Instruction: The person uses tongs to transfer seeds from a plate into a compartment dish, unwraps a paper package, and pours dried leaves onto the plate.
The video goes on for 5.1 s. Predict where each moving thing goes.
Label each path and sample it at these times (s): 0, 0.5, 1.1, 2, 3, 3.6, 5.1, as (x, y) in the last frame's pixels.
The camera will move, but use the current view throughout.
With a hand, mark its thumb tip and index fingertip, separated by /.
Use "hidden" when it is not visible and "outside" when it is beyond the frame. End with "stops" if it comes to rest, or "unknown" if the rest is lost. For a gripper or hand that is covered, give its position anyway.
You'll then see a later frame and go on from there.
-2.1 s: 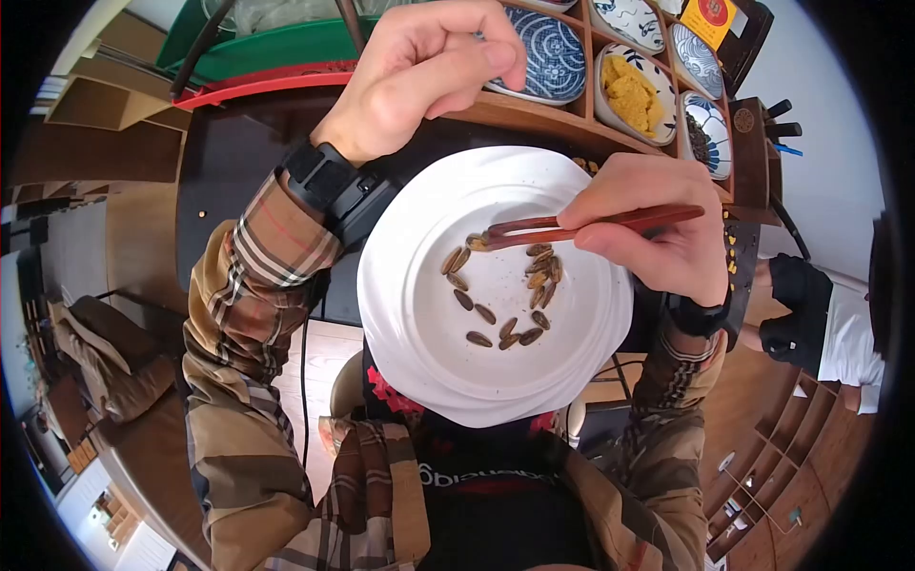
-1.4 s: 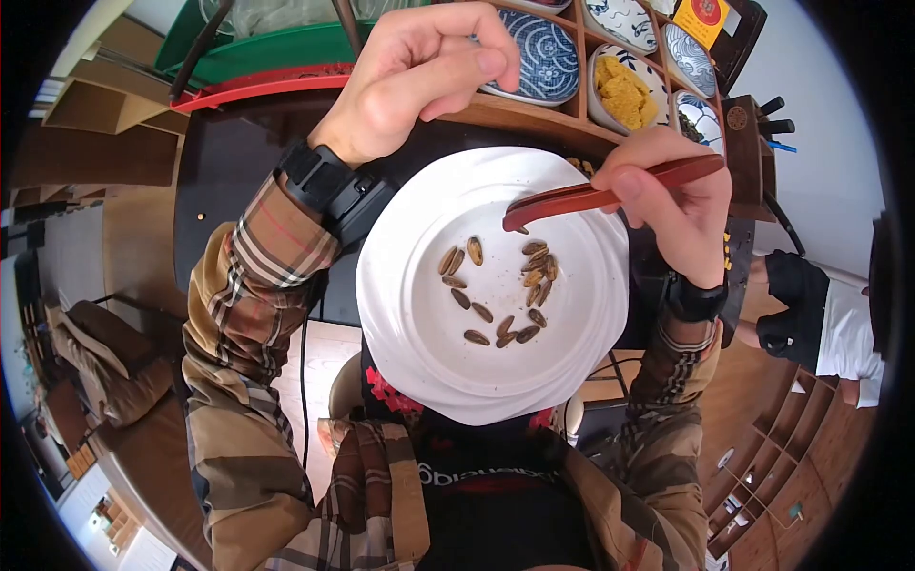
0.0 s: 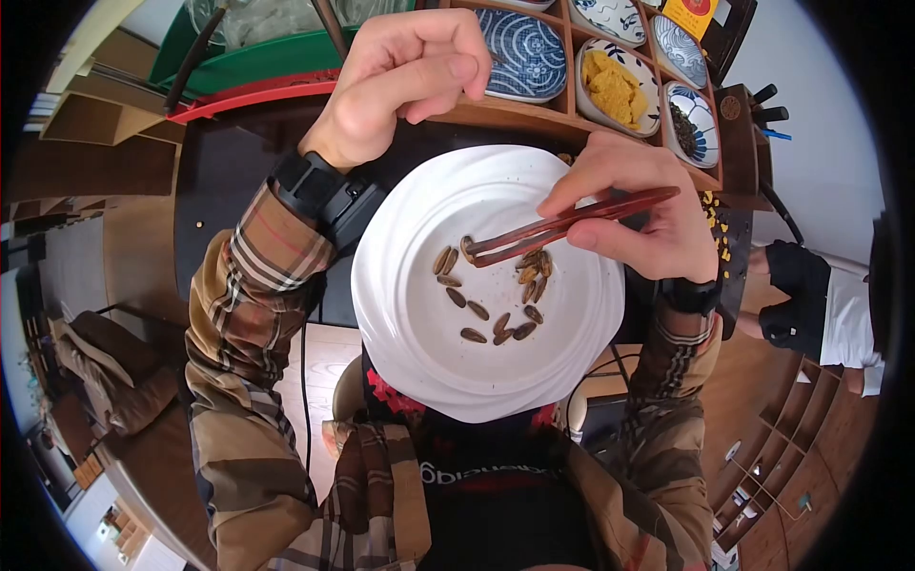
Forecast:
reddish wooden tongs: (575, 221) (590, 198) (585, 202) (644, 78) (605, 203) (600, 215) (628, 207)
tan striped sunflower seed: (467, 248) (496, 237) (493, 238) (515, 66) (515, 66) (515, 66) hidden
right hand: (569, 247)/(556, 209) (585, 193)/(577, 188) (578, 203)/(565, 198) (682, 80)/(648, 67) (584, 205)/(586, 205) (588, 225)/(583, 217) (620, 187)/(612, 195)

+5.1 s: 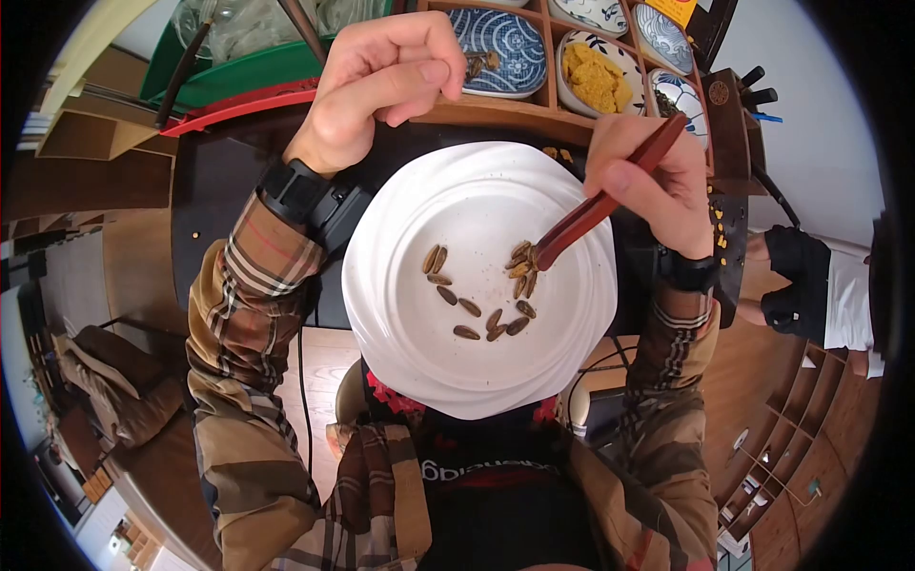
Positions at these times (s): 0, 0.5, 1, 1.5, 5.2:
reddish wooden tongs: (610, 193) (594, 175) (577, 196) (585, 178) (572, 201)
brown sunflower seed: (520, 248) (495, 228) (484, 238) (485, 237) hidden
right hand: (601, 173)/(595, 182) (579, 165)/(577, 163) (566, 203)/(562, 193) (572, 188)/(569, 178) (567, 202)/(557, 197)

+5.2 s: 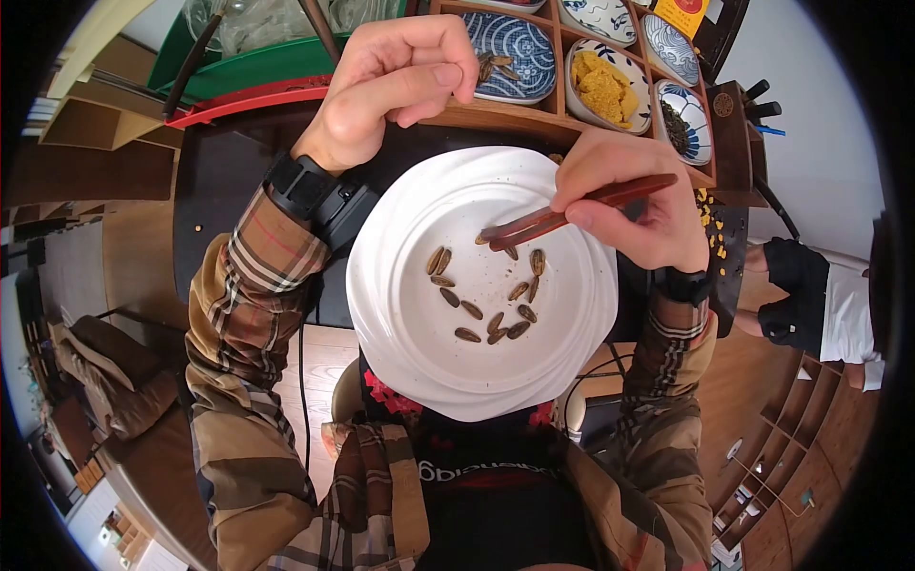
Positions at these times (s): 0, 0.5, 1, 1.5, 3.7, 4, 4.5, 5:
reddish wooden tongs: (579, 208) (579, 214) (599, 206) (597, 204) (593, 204) (635, 121) (652, 141) (584, 206)
golden sunflower seed: (503, 282) (503, 282) (519, 251) (518, 249) (520, 255) (521, 129) hidden hidden
right hand: (575, 210)/(565, 204) (571, 223)/(564, 211) (598, 200)/(588, 201) (592, 208)/(585, 202) (569, 238)/(572, 213) (627, 116)/(630, 92) (657, 122)/(649, 100) (565, 241)/(559, 213)

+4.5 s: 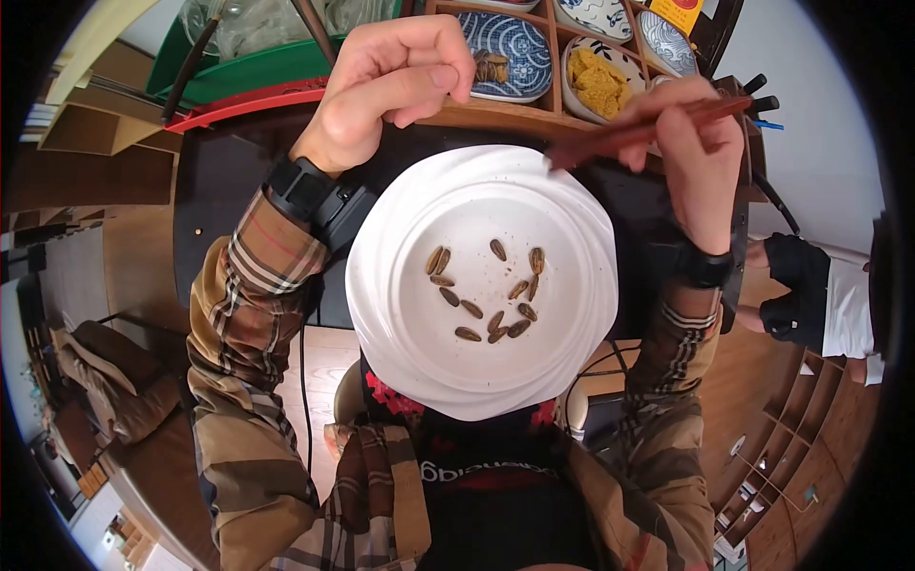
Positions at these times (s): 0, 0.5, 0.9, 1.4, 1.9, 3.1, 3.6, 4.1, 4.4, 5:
reddish wooden tongs: (648, 130) (582, 197) (577, 198) (574, 226) (559, 226) (619, 166) (622, 178) (615, 186) stops
white plate: (482, 283) (482, 283) (482, 283) (482, 283) (481, 279) (495, 262) stops
dark sunflower seed: (499, 250) (502, 244) (496, 252) (471, 256) (467, 260) (478, 244) stops
large striped sunflower seed: (536, 260) (536, 260) (536, 260) (536, 260) (536, 260) (536, 260) (537, 227) (526, 215) (519, 209) (492, 234)
right hand: (652, 110)/(644, 90) (564, 232)/(557, 204) (561, 229)/(549, 205) (562, 256)/(543, 223) (559, 258)/(526, 222) (592, 183)/(590, 171) (597, 181)/(592, 172) (577, 205)/(580, 192) (586, 199)/(587, 185) (577, 208)/(580, 191)

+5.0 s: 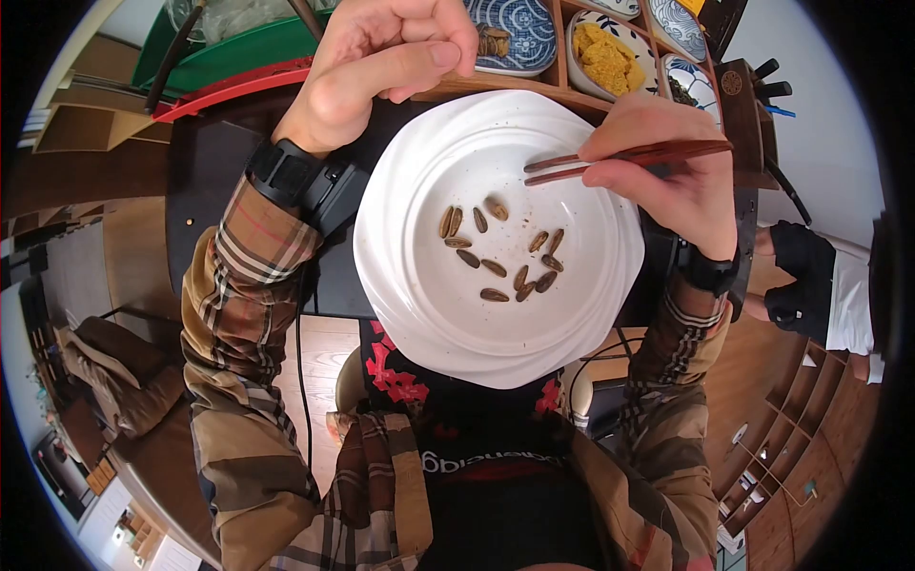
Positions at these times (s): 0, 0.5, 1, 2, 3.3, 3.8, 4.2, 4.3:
reddish wooden tongs: (629, 157) (604, 191) (623, 179) (616, 172) (636, 193) (625, 181) (632, 158) (639, 146)
slender sunflower seed: (555, 241) (555, 241) (555, 241) (555, 241) (556, 242) (549, 238) (543, 217) (540, 198)
right hand: (587, 181)/(590, 163) (584, 225)/(570, 189) (596, 200)/(587, 174) (593, 196)/(590, 182) (618, 208)/(614, 205) (607, 197)/(605, 194) (618, 167)/(610, 161) (628, 148)/(618, 143)

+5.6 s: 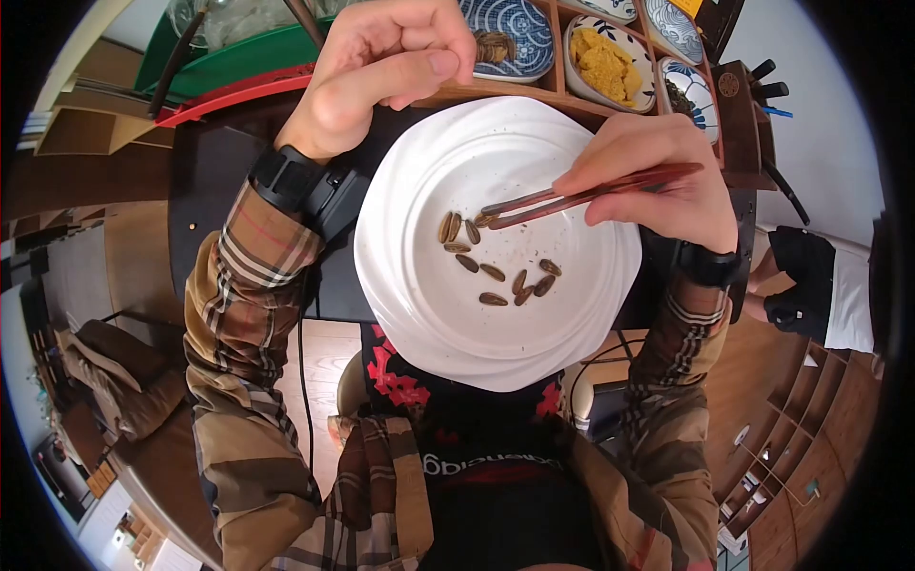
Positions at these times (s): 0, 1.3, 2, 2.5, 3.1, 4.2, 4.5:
reddish wooden tongs: (593, 193) (586, 172) (632, 59) (579, 192) (583, 171) (594, 154) (612, 138)
dark sunflower seed: (472, 231) (472, 231) (472, 231) (472, 226) (485, 217) (496, 184) (498, 181)
large striped sunflower seed: (486, 218) (484, 206) (493, 38) hidden hidden hidden hidden
right hand: (590, 222)/(572, 189) (580, 194)/(564, 170) (649, 63)/(633, 39) (583, 205)/(562, 178) (578, 190)/(560, 173) (590, 172)/(574, 155) (601, 147)/(586, 132)

